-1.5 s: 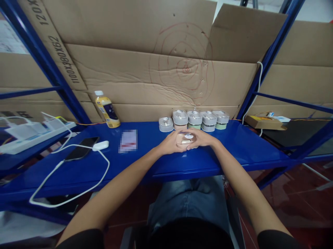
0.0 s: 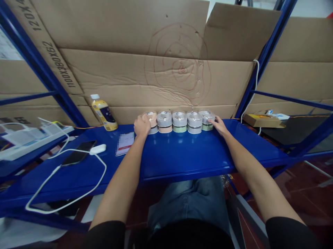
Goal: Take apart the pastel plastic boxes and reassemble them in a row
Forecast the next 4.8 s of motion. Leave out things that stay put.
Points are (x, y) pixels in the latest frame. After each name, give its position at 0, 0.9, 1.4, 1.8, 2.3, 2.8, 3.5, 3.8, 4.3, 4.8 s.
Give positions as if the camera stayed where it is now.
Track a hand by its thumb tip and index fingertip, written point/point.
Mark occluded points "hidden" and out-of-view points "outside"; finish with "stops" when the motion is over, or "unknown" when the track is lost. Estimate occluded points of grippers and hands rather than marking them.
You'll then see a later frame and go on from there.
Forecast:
gray plastic box: (207, 117) (212, 111) (185, 133) (183, 139) (185, 142) (179, 126) (185, 142) (186, 140) (193, 141) (227, 130)
clear plastic lid: hidden hidden hidden (183, 137) (193, 127) (201, 126) (192, 130) (188, 137) hidden hidden
left hand: (145, 116)/(144, 117) (144, 114)/(137, 112) (181, 141)/(178, 126) (182, 150)/(179, 131) (185, 150)/(184, 132) (176, 130)/(177, 128) (186, 147)/(184, 133) (187, 150)/(179, 127) (186, 148)/(181, 130) (185, 146)/(183, 134)
right hand: (208, 120)/(211, 116) (209, 115)/(220, 109) (196, 136)/(188, 125) (189, 149)/(183, 132) (190, 132)/(189, 126) (199, 121)/(197, 123) (189, 139)/(186, 127) (186, 147)/(182, 133) (192, 148)/(189, 133) (226, 131)/(233, 124)

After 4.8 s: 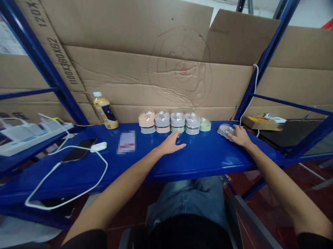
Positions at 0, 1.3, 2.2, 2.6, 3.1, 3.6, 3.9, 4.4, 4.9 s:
gray plastic box: (227, 131) (215, 118) stops
green plastic box: (205, 124) (202, 120) (201, 127) (187, 129) (184, 130) (183, 122) (179, 118) (187, 131) (191, 132)
clear plastic lid: hidden hidden hidden (188, 139) (194, 132) (200, 129) (203, 127) (195, 132) (190, 138)
left hand: (186, 145)/(184, 134) (185, 146)/(184, 133) (191, 148)/(184, 130) (188, 155)/(184, 130) (181, 150)/(185, 137) (179, 138)/(180, 134) (175, 133)/(176, 132) (184, 148)/(183, 132) (189, 153)/(182, 128)
right hand: (226, 133)/(232, 125) (203, 133)/(207, 125) (206, 145)/(203, 131) (190, 153)/(184, 133) (193, 140)/(192, 126) (197, 133)/(196, 124) (200, 129)/(198, 122) (193, 141)/(191, 126) (190, 149)/(185, 132)

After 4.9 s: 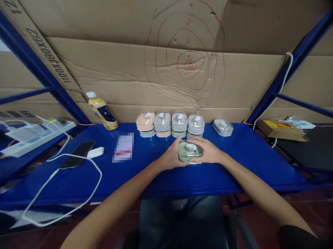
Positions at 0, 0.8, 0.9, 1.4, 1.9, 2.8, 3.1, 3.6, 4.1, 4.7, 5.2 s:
green plastic box: (190, 152) (191, 154) (191, 155) (195, 152) (215, 141) (211, 132) (209, 128) stops
gray plastic box: (196, 124) (196, 124) (196, 124) (196, 124) (196, 124) (195, 122) (199, 120) (186, 151) (185, 149) (179, 136) (187, 150)
clear plastic lid: hidden hidden hidden hidden hidden hidden hidden (186, 149) (199, 131) (202, 131) (190, 146)
left hand: (189, 165)/(183, 135) (188, 166)/(188, 136) (188, 166)/(189, 138) (185, 160)/(184, 138) (185, 156)/(186, 140) (184, 156)/(185, 140) (184, 151)/(179, 134) (182, 164)/(183, 139) (182, 159)/(186, 150) (175, 143)/(177, 141) (186, 163)/(181, 135)
right hand: (190, 162)/(186, 141) (190, 164)/(185, 143) (190, 165)/(185, 144) (198, 166)/(193, 143) (218, 151)/(221, 136) (190, 126)/(201, 121) (201, 126)/(205, 114) (191, 166)/(185, 140) (199, 138)/(199, 127) (199, 137)/(199, 125) (189, 160)/(186, 138)

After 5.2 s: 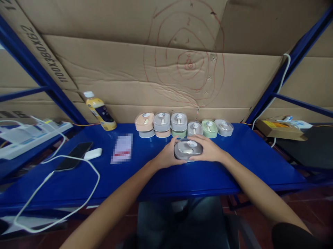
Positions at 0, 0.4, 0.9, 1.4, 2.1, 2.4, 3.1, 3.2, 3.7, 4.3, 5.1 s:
gray plastic box: (188, 150) (187, 151) (210, 146) (242, 122) (237, 126) (239, 125) (226, 121) stops
gray plastic box: (195, 129) (195, 129) (195, 129) (195, 129) (195, 129) (195, 129) (195, 129) (195, 129) (194, 134) (191, 148) (184, 148)
clear plastic lid: hidden hidden hidden hidden hidden hidden hidden hidden hidden (191, 146) (200, 134)
left hand: (186, 163)/(181, 135) (187, 165)/(182, 136) (185, 158)/(183, 139) (184, 156)/(183, 142) (184, 156)/(184, 143) (184, 156)/(184, 143) (184, 157)/(184, 143) (185, 157)/(184, 143) (183, 154)/(182, 141) (184, 159)/(181, 137) (183, 158)/(184, 146)
right hand: (190, 161)/(186, 139) (189, 165)/(183, 142) (212, 158)/(212, 138) (237, 123)/(251, 121) (231, 131)/(243, 124) (234, 128)/(247, 123) (221, 124)/(236, 118) (223, 122)/(236, 115) (187, 148)/(190, 135) (193, 157)/(190, 134) (199, 141)/(199, 128)

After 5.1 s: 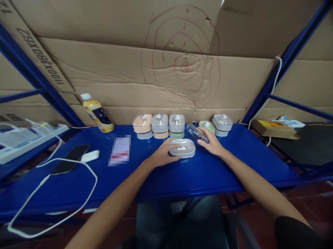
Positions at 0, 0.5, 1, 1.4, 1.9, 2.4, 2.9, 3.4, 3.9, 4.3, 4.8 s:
gray plastic box: (182, 148) (169, 128) (183, 149) (185, 150) (185, 151) (184, 152) (187, 147) (191, 140) (188, 129) stops
clear plastic lid: (198, 134) (205, 131) (195, 138) (187, 147) hidden hidden hidden hidden hidden hidden hidden
left hand: (181, 158)/(182, 147) (169, 137)/(169, 132) (182, 156)/(182, 143) (184, 163)/(179, 136) (183, 163)/(181, 138) (182, 164)/(181, 141) (178, 150)/(178, 140) (181, 151)/(184, 147) (180, 151)/(182, 148) (178, 150)/(180, 147) (177, 144)/(173, 133)
right hand: (197, 141)/(197, 128) (204, 134)/(202, 124) (195, 148)/(193, 132) (188, 160)/(184, 141) (187, 160)/(184, 141) (187, 161)/(183, 142) (193, 160)/(192, 141) (194, 147)/(199, 138) (186, 130)/(191, 125) (171, 126)/(181, 119) (190, 131)/(189, 121)

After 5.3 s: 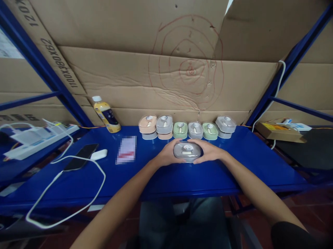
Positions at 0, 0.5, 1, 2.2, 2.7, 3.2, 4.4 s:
gray plastic box: (187, 151) (186, 149) (184, 143) (188, 150) (204, 125) (209, 125) (212, 125)
green plastic box: (180, 130) (180, 130) (180, 130) (180, 130) (180, 130) (180, 130) (178, 143)
clear plastic lid: (187, 149) (199, 133) (199, 131) (189, 148) hidden hidden hidden
left hand: (186, 163)/(183, 140) (185, 158)/(186, 147) (182, 149)/(184, 145) (187, 162)/(182, 137) (182, 148)/(177, 133) (183, 150)/(182, 139) (182, 150)/(176, 133)
right hand: (193, 164)/(186, 141) (196, 141)/(197, 129) (197, 140)/(198, 128) (191, 162)/(185, 141) (201, 134)/(208, 120) (203, 125)/(214, 120) (185, 152)/(185, 138)

